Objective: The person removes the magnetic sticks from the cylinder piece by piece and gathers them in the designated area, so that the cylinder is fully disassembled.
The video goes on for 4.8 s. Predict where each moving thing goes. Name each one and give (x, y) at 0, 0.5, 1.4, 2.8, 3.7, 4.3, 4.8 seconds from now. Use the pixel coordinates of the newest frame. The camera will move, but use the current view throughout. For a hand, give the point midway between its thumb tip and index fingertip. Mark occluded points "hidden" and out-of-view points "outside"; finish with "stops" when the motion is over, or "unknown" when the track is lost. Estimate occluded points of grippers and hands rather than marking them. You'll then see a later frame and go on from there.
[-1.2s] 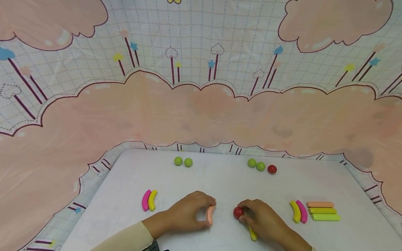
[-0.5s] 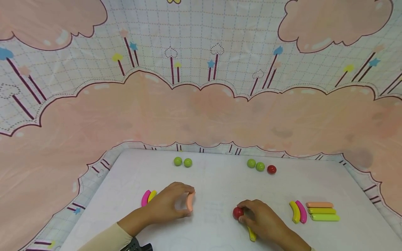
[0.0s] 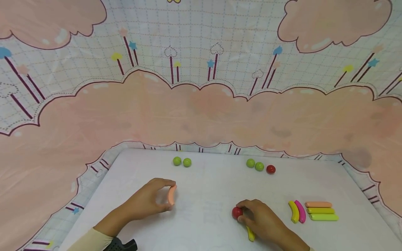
peach curved magnetic stick: (171, 195) (156, 193) (137, 197) stops
left hand: (170, 196) (154, 193) (138, 198) (146, 194) (194, 207) (210, 212) (224, 213)
right hand: (233, 215) (233, 215) (233, 215) (232, 215) (235, 214) (238, 217) (239, 221)

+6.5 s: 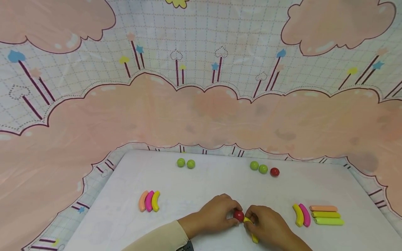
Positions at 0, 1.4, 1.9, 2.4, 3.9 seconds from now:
red magnetic ball: (239, 216) (204, 185) (189, 174) (179, 167) hidden
left hand: (235, 217) (201, 186) (186, 175) (176, 168) unknown
right hand: (241, 222) (244, 210) stops

